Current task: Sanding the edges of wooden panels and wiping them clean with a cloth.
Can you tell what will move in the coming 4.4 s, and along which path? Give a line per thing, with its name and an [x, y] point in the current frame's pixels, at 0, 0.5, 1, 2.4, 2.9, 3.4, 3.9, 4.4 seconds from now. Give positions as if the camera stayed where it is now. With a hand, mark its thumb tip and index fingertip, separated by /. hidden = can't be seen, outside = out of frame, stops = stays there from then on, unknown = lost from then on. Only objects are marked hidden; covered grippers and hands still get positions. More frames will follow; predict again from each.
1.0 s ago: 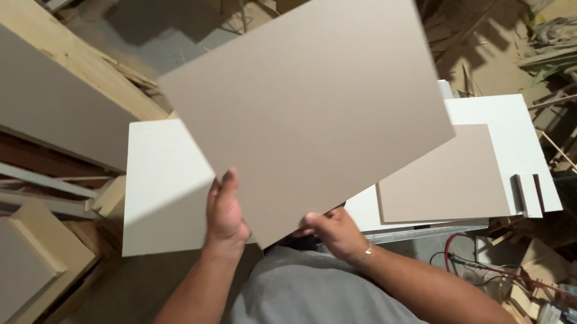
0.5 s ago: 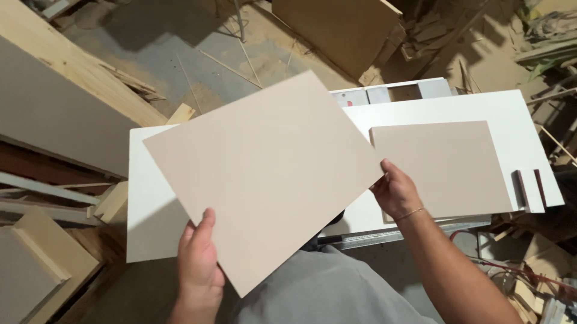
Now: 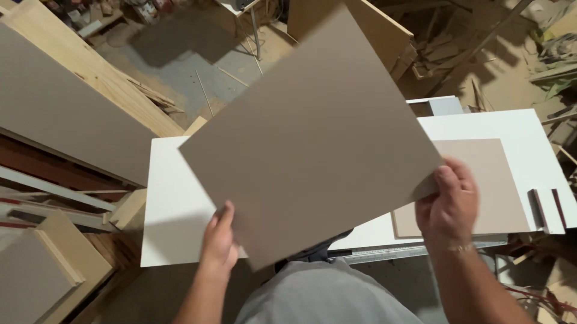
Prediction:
beige wooden panel: [311, 148] [243, 134] [217, 146] [264, 278] [160, 300] [1, 294] [11, 263] [20, 302]
left hand: [228, 204]/[236, 204] [267, 156]/[297, 152] [297, 155]/[322, 158] [199, 280]/[206, 300] outside outside outside outside
right hand: [445, 166]/[438, 160] [271, 284]/[250, 261] [333, 277]/[323, 271] outside/[287, 304] [218, 269]/[227, 266] [101, 229]/[113, 243] [38, 214]/[70, 214] [65, 265]/[82, 261]

